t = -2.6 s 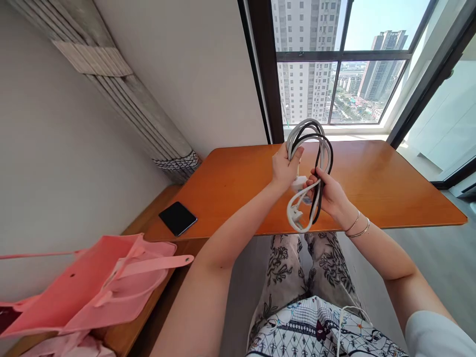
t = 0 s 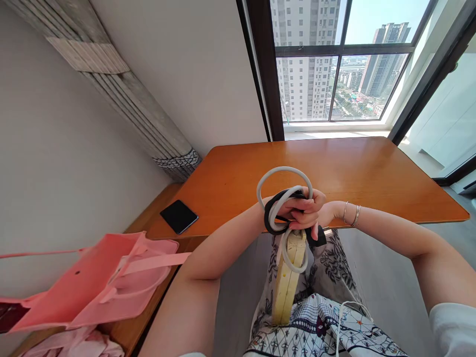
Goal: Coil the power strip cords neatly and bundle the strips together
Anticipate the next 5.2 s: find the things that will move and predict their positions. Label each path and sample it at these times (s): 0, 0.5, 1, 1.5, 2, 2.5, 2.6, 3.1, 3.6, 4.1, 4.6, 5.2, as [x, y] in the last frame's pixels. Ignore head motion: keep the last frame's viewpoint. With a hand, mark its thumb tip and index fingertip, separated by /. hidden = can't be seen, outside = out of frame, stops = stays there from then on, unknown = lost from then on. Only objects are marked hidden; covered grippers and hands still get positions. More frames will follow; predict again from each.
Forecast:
white power strip with blue sockets: hidden hidden [286, 230] [291, 210] [297, 204] [294, 196] [293, 196] [292, 199] [296, 208] [294, 210] [296, 213] [294, 214]
pale yellow power strip: [287, 278] [290, 268] [298, 243] [314, 218] [319, 210] [315, 193] [314, 191] [318, 190] [322, 193] [322, 198] stops
black power cord: [277, 212] [274, 203] [286, 209] [297, 182] [306, 177] [310, 160] [310, 158] [310, 163] [308, 168] [306, 175] stops
left hand: [318, 202]/[305, 211] [312, 192]/[299, 201] [316, 197]/[305, 201] [313, 162]/[303, 174] [312, 156]/[312, 153] [303, 154]/[306, 148] [301, 155]/[306, 147] [301, 158]/[303, 157] [304, 164]/[303, 168] [306, 167]/[307, 164] [305, 167]/[306, 170] [305, 170]/[307, 163]

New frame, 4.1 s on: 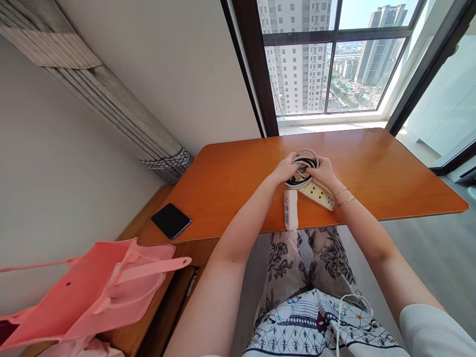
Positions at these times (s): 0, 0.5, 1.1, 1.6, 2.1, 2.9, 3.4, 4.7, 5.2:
pale yellow power strip: [319, 195] [319, 198] [318, 198] [318, 200] [317, 205] [317, 205] [317, 203] [319, 199] [320, 199]
left hand: [302, 164]/[303, 160] [301, 164]/[302, 166] [301, 166]/[303, 159] [302, 169]/[302, 167] [309, 170]/[305, 169] [304, 166]/[296, 162] [303, 165]/[300, 170] [302, 160]/[302, 169] [295, 151]/[304, 161]

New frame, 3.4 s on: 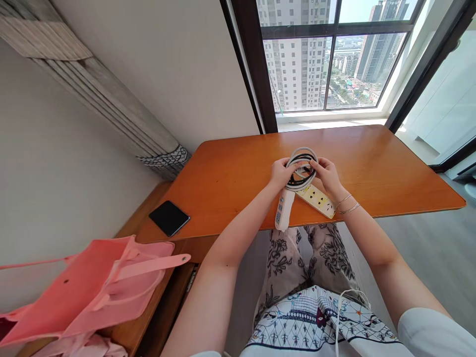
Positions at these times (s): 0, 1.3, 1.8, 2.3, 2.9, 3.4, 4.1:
white power strip with blue sockets: [284, 209] [292, 211] [292, 211] [285, 212] [285, 211] [294, 214] [291, 194]
black power cord: [300, 173] [303, 173] [302, 169] [298, 174] [298, 174] [305, 171] [313, 156]
left hand: [303, 161]/[299, 167] [302, 157]/[302, 166] [294, 147]/[304, 158] [297, 152]/[299, 160] [298, 152]/[299, 159] [303, 154]/[301, 160] [300, 168]/[304, 163]

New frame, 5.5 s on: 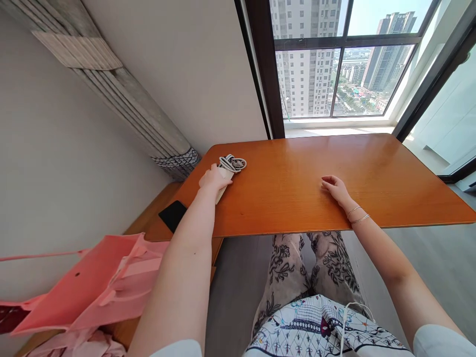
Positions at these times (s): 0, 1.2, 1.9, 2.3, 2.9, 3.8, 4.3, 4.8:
white power strip with blue sockets: [220, 176] [200, 181] [200, 181] [200, 181] [200, 181] [195, 188] [203, 178] [226, 168]
pale yellow power strip: [222, 186] [208, 185] [208, 185] [208, 185] [208, 185] [208, 182] [212, 177] [232, 170]
black power cord: [233, 164] [226, 163] [226, 163] [226, 163] [226, 163] [226, 164] [225, 163] [247, 159]
left hand: [232, 182]/[216, 166] [283, 181]/[281, 175] [283, 182]/[282, 178] [283, 182]/[282, 178] [283, 182]/[282, 178] [229, 182]/[213, 164] [218, 181]/[204, 167] [236, 177]/[226, 158]
right hand: [320, 182]/[321, 179] [320, 186]/[318, 183] [318, 191]/[317, 188] [319, 183]/[317, 178] stops

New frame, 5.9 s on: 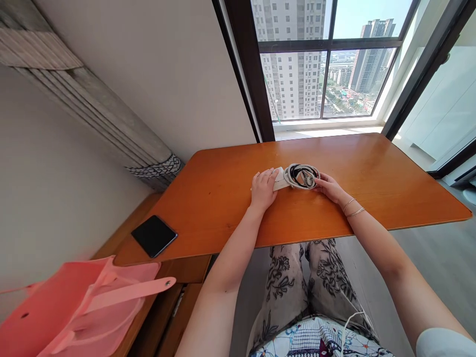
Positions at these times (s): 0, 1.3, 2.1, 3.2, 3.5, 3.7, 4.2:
white power strip with blue sockets: [275, 178] [268, 176] [266, 176] [261, 181] [261, 181] [260, 182] [265, 180]
pale yellow power strip: [278, 185] [268, 185] [265, 186] [257, 189] [258, 189] [258, 190] [265, 189]
black power cord: [302, 177] [303, 179] [301, 180] [300, 182] [300, 183] [298, 184] [312, 181]
left hand: [275, 188]/[278, 170] [307, 194]/[303, 188] [302, 191]/[302, 186] [293, 182]/[283, 172] [292, 183]/[285, 174] [287, 184]/[286, 177] [299, 195]/[302, 192]
right hand: [312, 179]/[309, 176] [304, 181]/[304, 177] [303, 187]/[304, 180] stops

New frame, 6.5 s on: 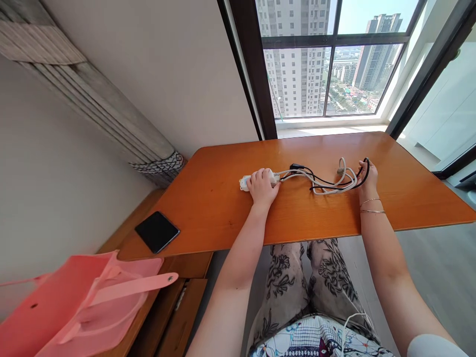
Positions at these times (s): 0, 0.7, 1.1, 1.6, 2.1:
white power strip with blue sockets: [256, 181] [254, 181] [254, 181] [253, 183] [264, 196]
pale yellow power strip: [248, 188] [247, 188] [246, 188] [245, 189] [258, 181]
left hand: [277, 182]/[270, 170] [275, 182]/[275, 170] [275, 181]/[273, 171] [275, 181]/[276, 177] [289, 189]/[290, 189]

